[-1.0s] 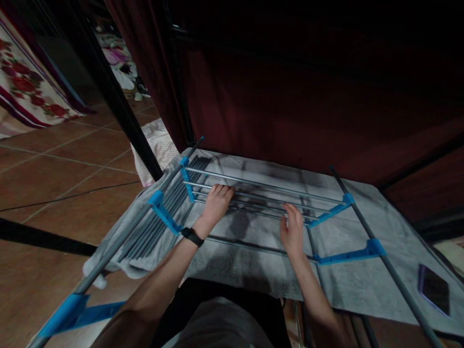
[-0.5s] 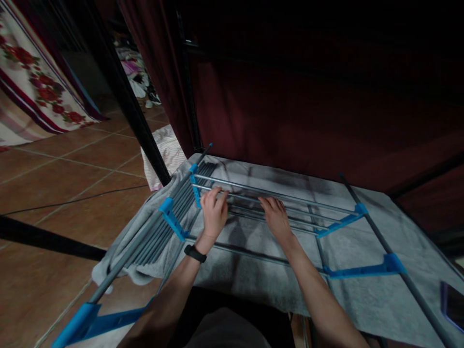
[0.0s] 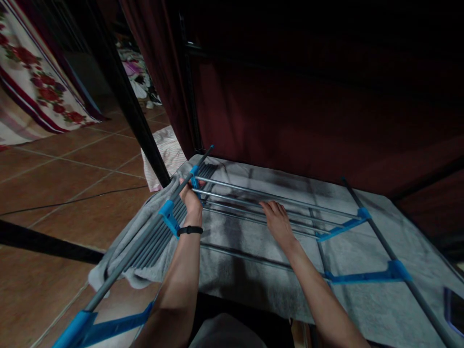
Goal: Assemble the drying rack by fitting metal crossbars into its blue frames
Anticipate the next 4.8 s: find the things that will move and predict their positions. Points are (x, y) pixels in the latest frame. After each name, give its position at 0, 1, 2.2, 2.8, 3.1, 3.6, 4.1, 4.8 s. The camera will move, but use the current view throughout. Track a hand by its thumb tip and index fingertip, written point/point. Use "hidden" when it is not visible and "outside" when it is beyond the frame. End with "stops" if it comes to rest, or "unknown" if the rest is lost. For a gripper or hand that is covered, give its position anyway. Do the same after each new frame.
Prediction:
metal crossbar: (269, 208) (268, 206) (269, 206) (268, 206) (268, 206) (281, 210) (273, 208) (273, 208)
right hand: (268, 213)/(259, 205) (198, 193)/(198, 190) (196, 190)/(198, 190) (196, 190)/(197, 190) (197, 190)/(198, 191) (210, 192)/(209, 189) (206, 193)/(205, 192) (205, 195)/(204, 194)

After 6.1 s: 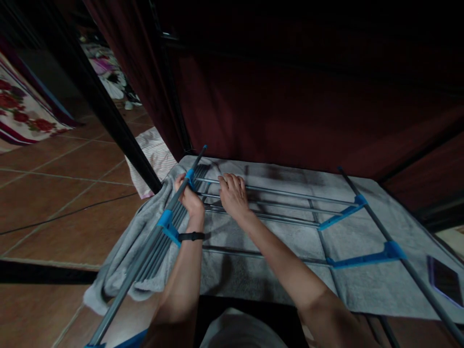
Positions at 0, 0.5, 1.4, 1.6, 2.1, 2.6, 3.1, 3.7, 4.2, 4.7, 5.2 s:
grey side frame with blue brackets: (166, 220) (166, 220) (165, 219) (167, 220) (166, 220) (166, 220) (166, 221) (166, 221) (161, 218) (181, 234) (181, 234)
metal crossbar: (276, 191) (276, 193) (277, 193) (278, 193) (277, 193) (278, 194) (277, 193) (276, 194) (271, 191) (265, 187) (265, 187)
right hand: (222, 190)/(218, 180) (224, 189)/(222, 187) (227, 188)/(223, 188) (227, 190)/(222, 189) (225, 189)/(222, 189) (225, 189)/(222, 189) (224, 189)/(222, 189) (224, 189)/(220, 190) (225, 188)/(218, 186) (302, 231)/(300, 218) (335, 224)/(346, 216)

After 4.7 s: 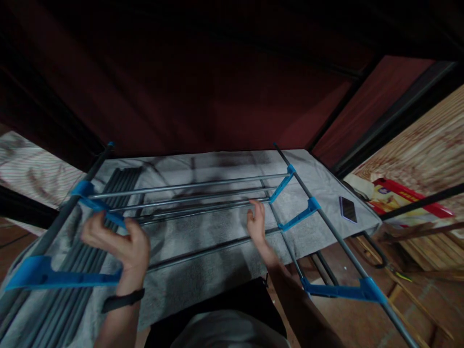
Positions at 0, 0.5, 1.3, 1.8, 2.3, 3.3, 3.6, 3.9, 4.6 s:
metal crossbar: (201, 197) (201, 197) (196, 195) (195, 195) (195, 195) (190, 197) stops
right hand: (251, 212)/(248, 201) (278, 196)/(285, 187) (276, 190)/(276, 183) stops

